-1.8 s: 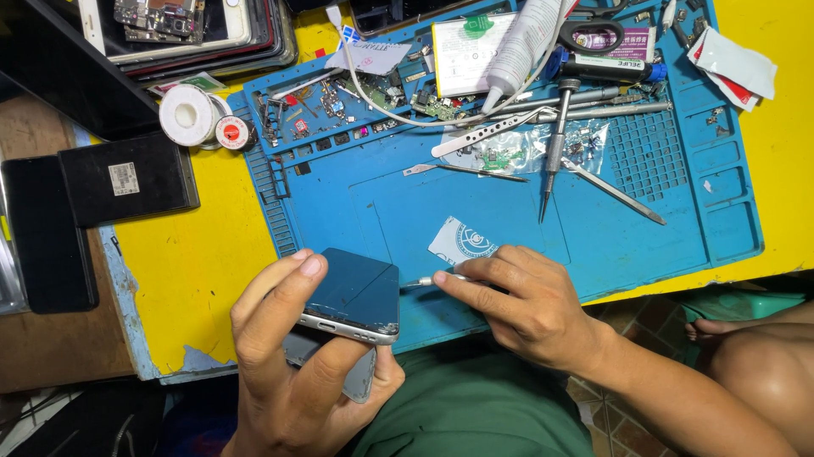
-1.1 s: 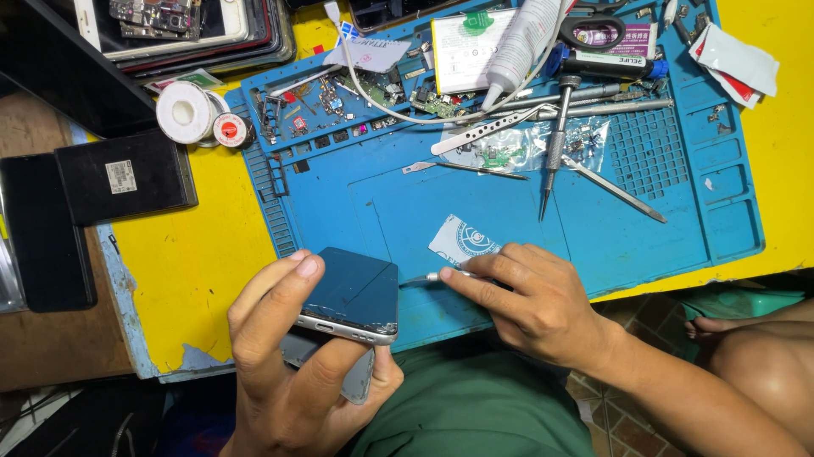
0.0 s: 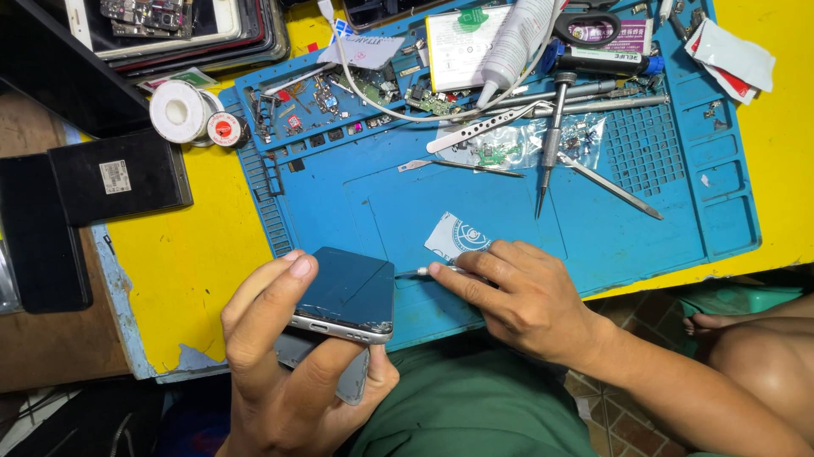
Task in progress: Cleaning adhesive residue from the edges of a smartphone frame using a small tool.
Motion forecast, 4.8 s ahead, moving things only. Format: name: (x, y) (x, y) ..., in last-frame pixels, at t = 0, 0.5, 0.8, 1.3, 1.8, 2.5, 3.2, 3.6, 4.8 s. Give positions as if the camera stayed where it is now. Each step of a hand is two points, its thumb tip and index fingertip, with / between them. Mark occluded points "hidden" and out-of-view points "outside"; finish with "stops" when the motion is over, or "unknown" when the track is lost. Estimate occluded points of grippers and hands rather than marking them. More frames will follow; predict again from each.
gray phone back cover: (341, 368) (341, 368) (343, 368) (340, 370) (342, 371) (340, 372) (338, 371) (328, 359) hidden
left hand: (358, 325)/(358, 329) (357, 325)/(359, 329) (356, 324)/(361, 327) (359, 327)/(360, 330) (358, 331)/(358, 331) (357, 330)/(358, 331) (355, 326)/(361, 325) (395, 297)/(334, 323) unknown
right hand: (480, 274)/(433, 266) (477, 277)/(435, 269) (477, 274)/(432, 268) (480, 278)/(436, 270) (477, 275)/(431, 266) (478, 275)/(431, 265) (472, 280)/(431, 265) (456, 281)/(430, 261) (474, 267)/(468, 211)

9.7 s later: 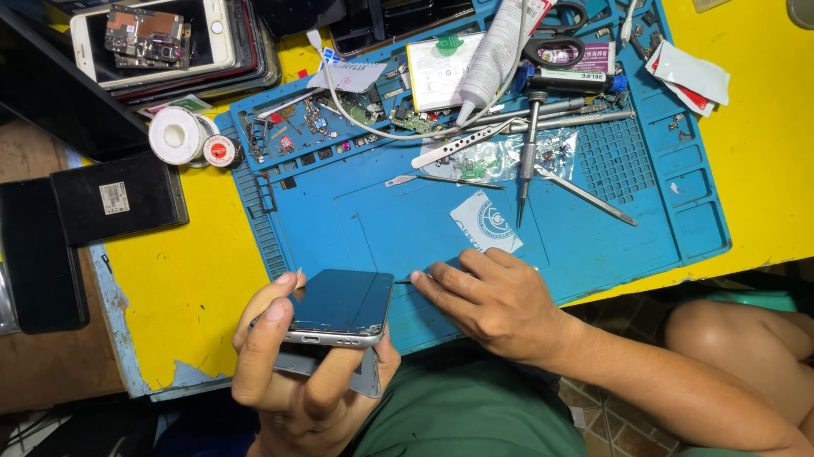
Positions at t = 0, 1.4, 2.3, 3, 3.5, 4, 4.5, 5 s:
smartphone with cracked screen: (340, 306) (338, 307) hidden hidden (349, 379) (317, 386) (290, 378) (259, 406)
gray phone back cover: (328, 366) (327, 366) hidden hidden (466, 280) (498, 228) (490, 226) (501, 229)
silver precision knife: (421, 278) (419, 277) hidden hidden hidden hidden (402, 253) (402, 253)
left hand: (357, 314)/(354, 333) (375, 324)/(348, 342) (356, 279)/(363, 242) unknown
right hand: (432, 291)/(414, 270) (432, 293)/(413, 273) (421, 369)/(387, 294) unknown

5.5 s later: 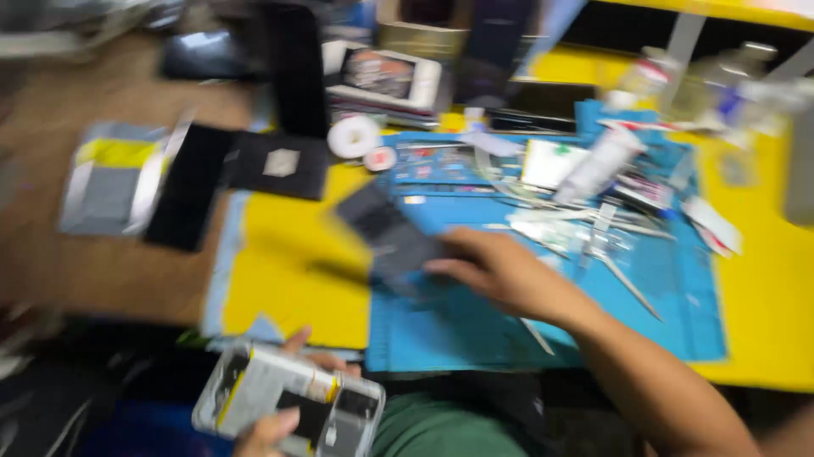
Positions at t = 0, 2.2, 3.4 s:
smartphone with cracked screen: (290, 404) hidden (460, 273)
right hand: (435, 271)/(434, 261) outside outside

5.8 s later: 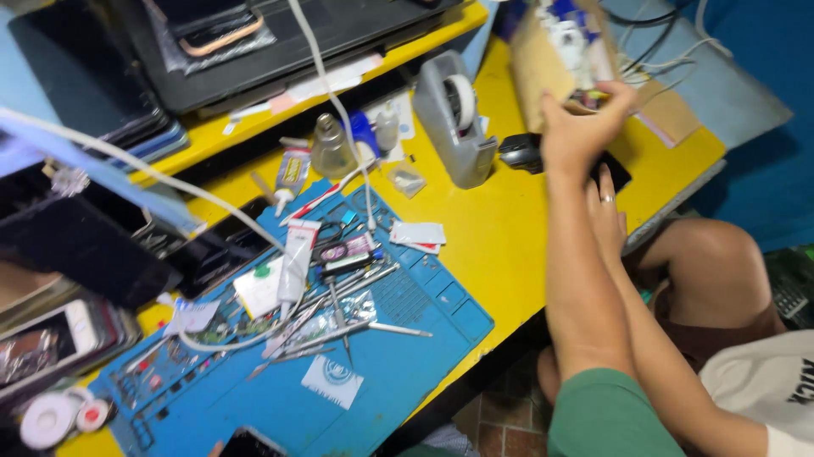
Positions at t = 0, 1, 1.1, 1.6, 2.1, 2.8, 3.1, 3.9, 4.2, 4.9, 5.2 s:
smartphone with cracked screen: (252, 446) outside stops
cardboard box of tools: (563, 63) (377, 440) (378, 442) (348, 454) (345, 453) (366, 448) (367, 444) (358, 449) stops
bunch of toothbrush, blue tool and white cable: (568, 44) (387, 453) outside outside (380, 442) (463, 371) (466, 373) (451, 382) (436, 377) (422, 414) (408, 425)
purple and silver round gadget: hidden hidden hidden outside outside outside outside (330, 447) (309, 436) outside (331, 449)
small blue square fan: hidden (307, 440) (315, 432) (307, 428) (307, 428) (307, 428) (341, 425) outside stops
left hand: (286, 441)/(234, 400) outside outside outside outside outside outside outside/(310, 437) outside/(278, 423) outside (326, 436)/(317, 408)
right hand: (549, 94)/(598, 88) outside/(431, 411) outside/(421, 414) outside/(355, 433) outside/(333, 410) (429, 398)/(425, 375) (436, 393)/(434, 370) (431, 384)/(431, 366) (418, 382)/(419, 360) (398, 436)/(389, 404) outside/(368, 409)

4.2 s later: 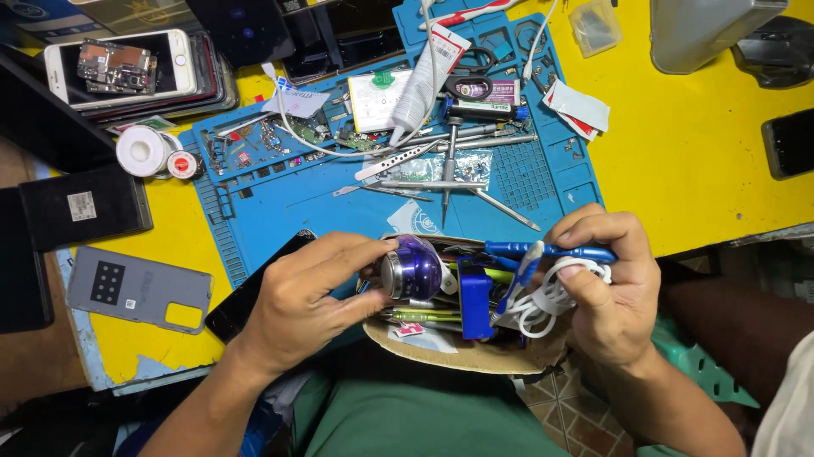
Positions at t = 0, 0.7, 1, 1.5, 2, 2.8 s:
bunch of toothbrush, blue tool and white cable: (544, 272) (510, 302) (497, 306) (456, 323) (482, 316) (478, 322)
purple and silver round gadget: (412, 270) (427, 321) (430, 293) hidden hidden (414, 284)
left hand: (392, 291)/(387, 244) (426, 352)/(410, 295) (430, 279)/(430, 246) (417, 306)/(447, 246) (430, 315)/(457, 254) (359, 325)/(331, 278)
right hand: (568, 267)/(570, 243) (510, 312)/(508, 276) (500, 336)/(492, 271) (483, 390)/(466, 352) (475, 383)/(469, 334) (539, 389)/(543, 284)

